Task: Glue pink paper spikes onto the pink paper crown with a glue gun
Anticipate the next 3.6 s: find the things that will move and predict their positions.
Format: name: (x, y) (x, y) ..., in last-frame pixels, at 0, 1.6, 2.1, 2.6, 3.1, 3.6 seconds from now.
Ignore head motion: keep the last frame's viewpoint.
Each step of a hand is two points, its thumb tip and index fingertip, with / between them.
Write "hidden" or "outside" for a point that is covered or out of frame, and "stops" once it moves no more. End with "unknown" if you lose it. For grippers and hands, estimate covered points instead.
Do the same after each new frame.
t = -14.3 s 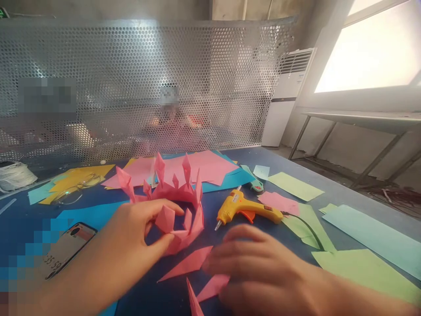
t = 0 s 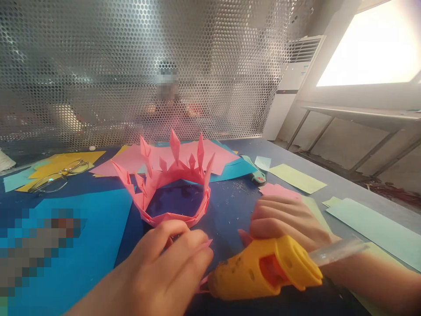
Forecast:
yellow glue gun: (263, 268) (261, 190) (250, 171) stops
small pink paper spike: (204, 283) hidden hidden (187, 193) (205, 213) (206, 217)
right hand: (243, 229)/(256, 241) (254, 182)/(259, 178) (255, 177)/(256, 171) (261, 182)/(262, 175) stops

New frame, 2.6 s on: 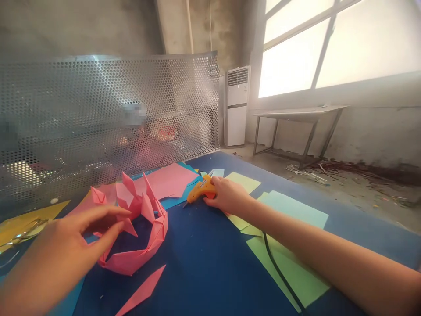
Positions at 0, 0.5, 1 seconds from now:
pink paper crown: (133, 230) (125, 226) (125, 226)
small pink paper spike: (128, 226) (142, 240) (142, 243)
left hand: (129, 225)/(129, 218) (144, 237)/(148, 235) (150, 236)/(147, 242)

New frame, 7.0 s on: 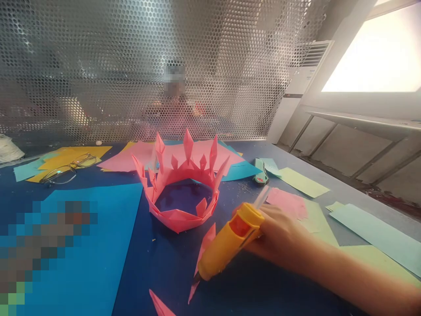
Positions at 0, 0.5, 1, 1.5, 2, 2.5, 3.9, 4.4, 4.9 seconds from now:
yellow glue gun: (230, 241) (239, 235) (242, 245) (242, 249) (243, 253) (246, 246) (255, 195) (261, 180) (281, 209)
long pink paper spike: (205, 250) (205, 250) (205, 254) (206, 250) (205, 251) (206, 250) (215, 251) (239, 260) (215, 233)
right hand: (237, 227)/(241, 233) (243, 221)/(245, 226) (244, 228)/(247, 232) (249, 236)/(244, 234) (251, 228)/(248, 235) (249, 228)/(245, 231) (253, 190)/(258, 193) (266, 190)/(275, 194) (266, 187)/(284, 198)

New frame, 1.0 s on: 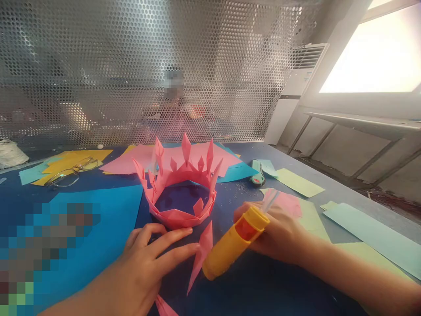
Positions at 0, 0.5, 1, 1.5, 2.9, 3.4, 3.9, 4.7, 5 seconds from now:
yellow glue gun: (236, 241) (235, 245) (236, 249) (239, 242) (251, 195) (256, 181) (273, 208) (274, 229) (273, 228)
long pink paper spike: (202, 251) (203, 248) (202, 249) (203, 247) (211, 248) (233, 255) (210, 230) (176, 193) (175, 192)
left hand: (150, 265)/(196, 246) (153, 266)/(198, 250) (155, 267)/(197, 249) (151, 268)/(197, 250) (207, 254)/(213, 243) (221, 251)/(224, 265) unknown
right hand: (238, 225)/(241, 230) (241, 233)/(238, 231) (243, 225)/(241, 232) (242, 225)/(239, 229) (248, 191)/(254, 193) (260, 190)/(269, 194) (259, 187)/(275, 197) (258, 195)/(271, 207) (259, 194)/(269, 206)

